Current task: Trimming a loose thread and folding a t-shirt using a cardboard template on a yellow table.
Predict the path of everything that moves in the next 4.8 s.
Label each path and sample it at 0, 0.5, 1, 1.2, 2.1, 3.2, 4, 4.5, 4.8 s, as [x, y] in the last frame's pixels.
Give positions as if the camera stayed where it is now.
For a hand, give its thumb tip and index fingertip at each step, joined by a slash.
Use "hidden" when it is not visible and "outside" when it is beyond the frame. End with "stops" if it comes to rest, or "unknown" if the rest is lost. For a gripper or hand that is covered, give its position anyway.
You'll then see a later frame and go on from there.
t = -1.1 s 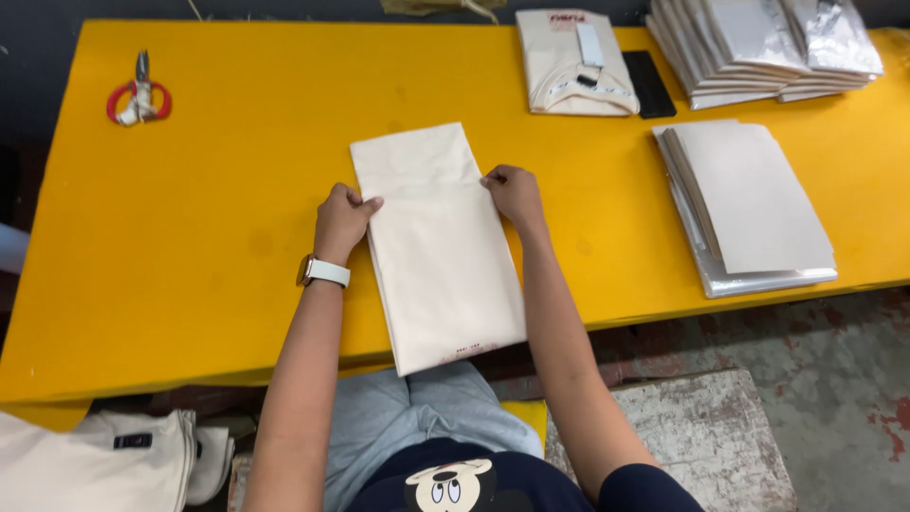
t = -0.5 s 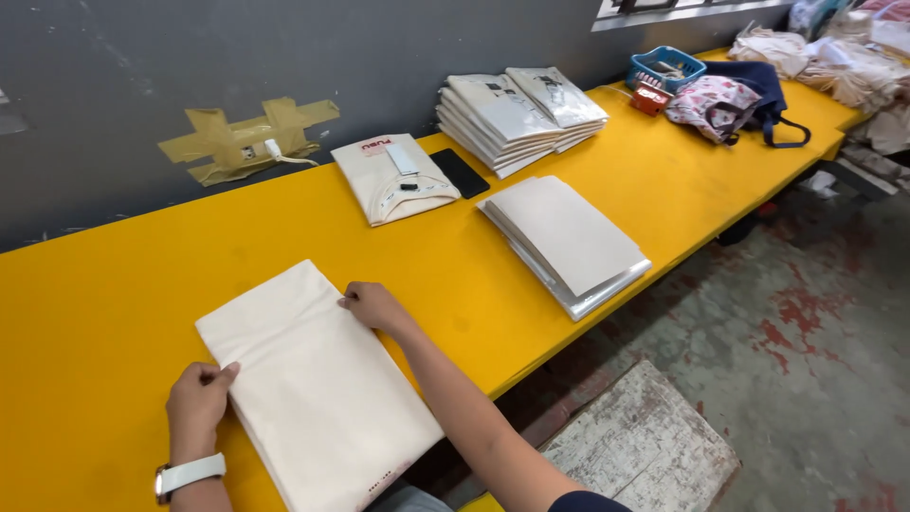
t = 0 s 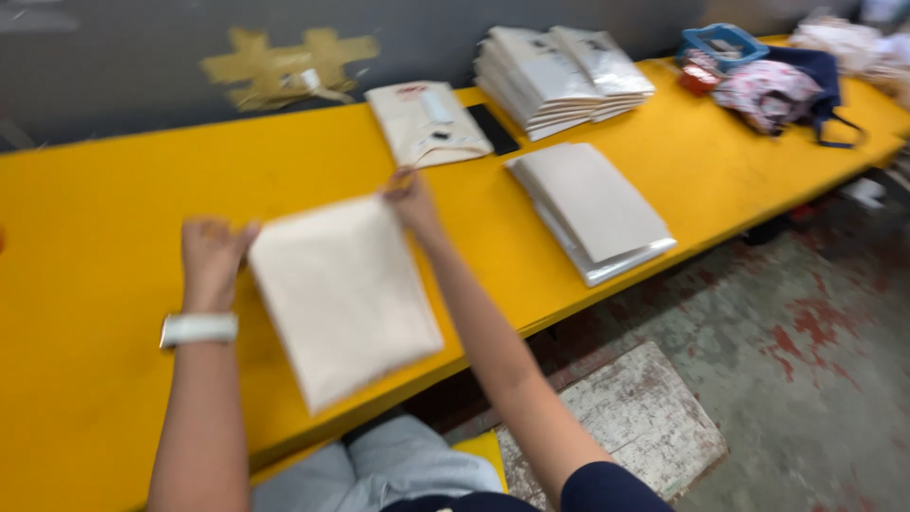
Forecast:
cream t-shirt with hang tags: [346, 296] [394, 242] [389, 291] [389, 288] [386, 283] [386, 276] [383, 282] stops
left hand: [253, 225]/[220, 222] [339, 295]/[319, 287] [363, 345]/[375, 331] [382, 332]/[379, 321] [248, 410]/[265, 426] [375, 353]/[386, 347] [451, 292]/[452, 287] [368, 370]/[351, 366] [366, 375]/[369, 379]
right hand: [395, 180]/[405, 173] [471, 255]/[482, 249] [421, 382]/[420, 365] [413, 382]/[419, 369] [382, 354]/[386, 339] [417, 346]/[409, 341] [473, 308]/[472, 307] [402, 360]/[386, 350] [376, 356]/[384, 352]

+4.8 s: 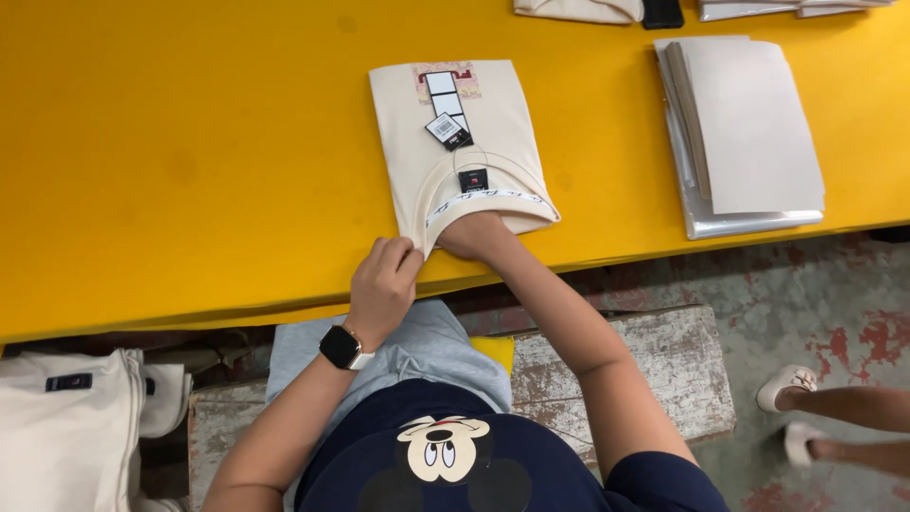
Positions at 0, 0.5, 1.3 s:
left hand: [416, 253]/[418, 258] [421, 257]/[424, 241] [482, 248]/[476, 184]
right hand: [431, 236]/[439, 232] [543, 226]/[542, 226] [536, 232]/[541, 202]

